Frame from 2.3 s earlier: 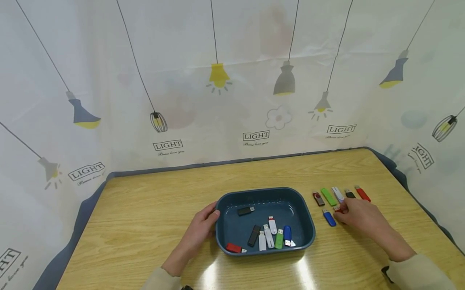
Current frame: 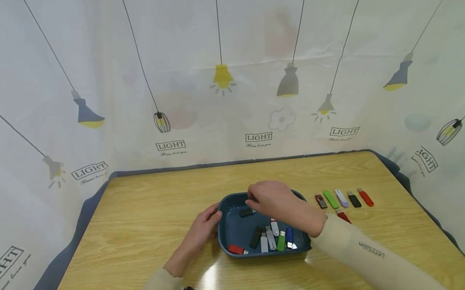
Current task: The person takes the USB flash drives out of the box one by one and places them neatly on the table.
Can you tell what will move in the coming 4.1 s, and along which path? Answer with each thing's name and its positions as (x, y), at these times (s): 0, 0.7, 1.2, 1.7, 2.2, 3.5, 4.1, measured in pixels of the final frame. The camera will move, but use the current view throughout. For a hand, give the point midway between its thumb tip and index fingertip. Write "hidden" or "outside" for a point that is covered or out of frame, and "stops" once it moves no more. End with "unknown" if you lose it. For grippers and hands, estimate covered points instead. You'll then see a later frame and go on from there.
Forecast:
right hand: (250, 201) (240, 211) (244, 216) (246, 216) (246, 216) (244, 212) (248, 213)

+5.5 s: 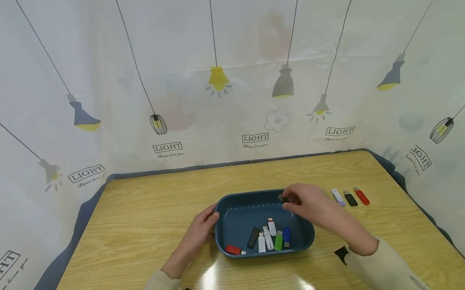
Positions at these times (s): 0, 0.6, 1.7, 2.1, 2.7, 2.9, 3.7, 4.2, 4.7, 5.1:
black USB flash drive with silver plug: (285, 198) (311, 196) (347, 207) (348, 211) (350, 216) stops
right hand: (280, 201) (306, 197) (340, 205) (342, 208) (343, 211) (343, 211) (326, 195) (292, 197) (262, 207) (240, 220)

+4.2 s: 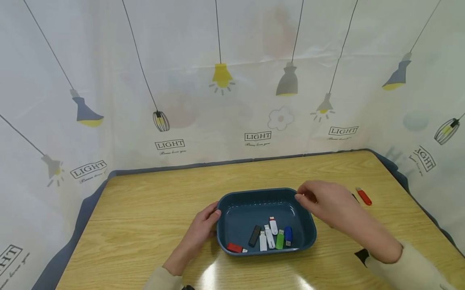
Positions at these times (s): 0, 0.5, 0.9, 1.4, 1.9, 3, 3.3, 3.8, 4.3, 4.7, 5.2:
red USB flash drive: (236, 248) (236, 248) (236, 248) (236, 248) (234, 248) (240, 233) (240, 234) (240, 234) (240, 232) (242, 228) (249, 219)
right hand: (294, 197) (264, 206) (243, 219) (237, 232) (236, 246) (237, 227) (237, 228) (237, 229) (237, 226) (241, 223) (249, 218)

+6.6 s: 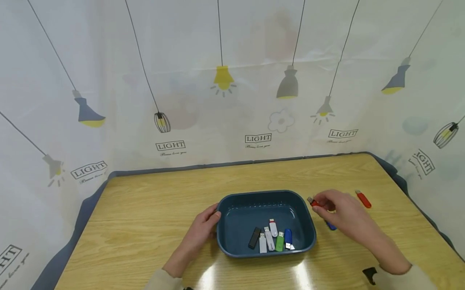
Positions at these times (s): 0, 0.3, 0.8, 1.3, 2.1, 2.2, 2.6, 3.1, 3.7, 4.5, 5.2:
red USB flash drive: (315, 204) (337, 206) (361, 211) (366, 216) (365, 218) stops
right hand: (310, 204) (330, 206) (352, 209) (359, 215) (358, 212) (358, 210) (341, 206) (315, 204) (276, 213) (254, 233) (256, 233)

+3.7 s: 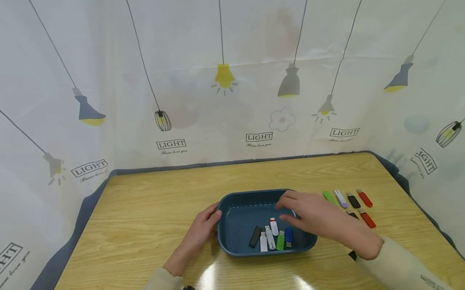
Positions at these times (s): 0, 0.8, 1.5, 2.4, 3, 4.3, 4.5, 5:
black capped USB flash drive: (255, 237) (255, 237) (254, 239) (256, 234) hidden hidden (242, 221) (250, 212)
right hand: (277, 212) (255, 232) (256, 232) (252, 229) (244, 220) (240, 218) (241, 215) (249, 211)

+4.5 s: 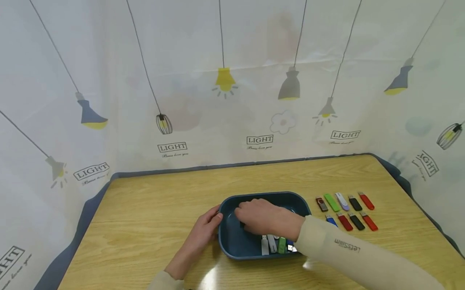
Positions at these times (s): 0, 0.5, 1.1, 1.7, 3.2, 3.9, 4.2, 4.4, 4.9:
black capped USB flash drive: (243, 224) (251, 215) (274, 202) (318, 196) (381, 218) stops
right hand: (242, 217) (250, 213) (268, 203) (311, 196) (369, 209) (370, 211) (370, 206) (356, 204) (313, 211)

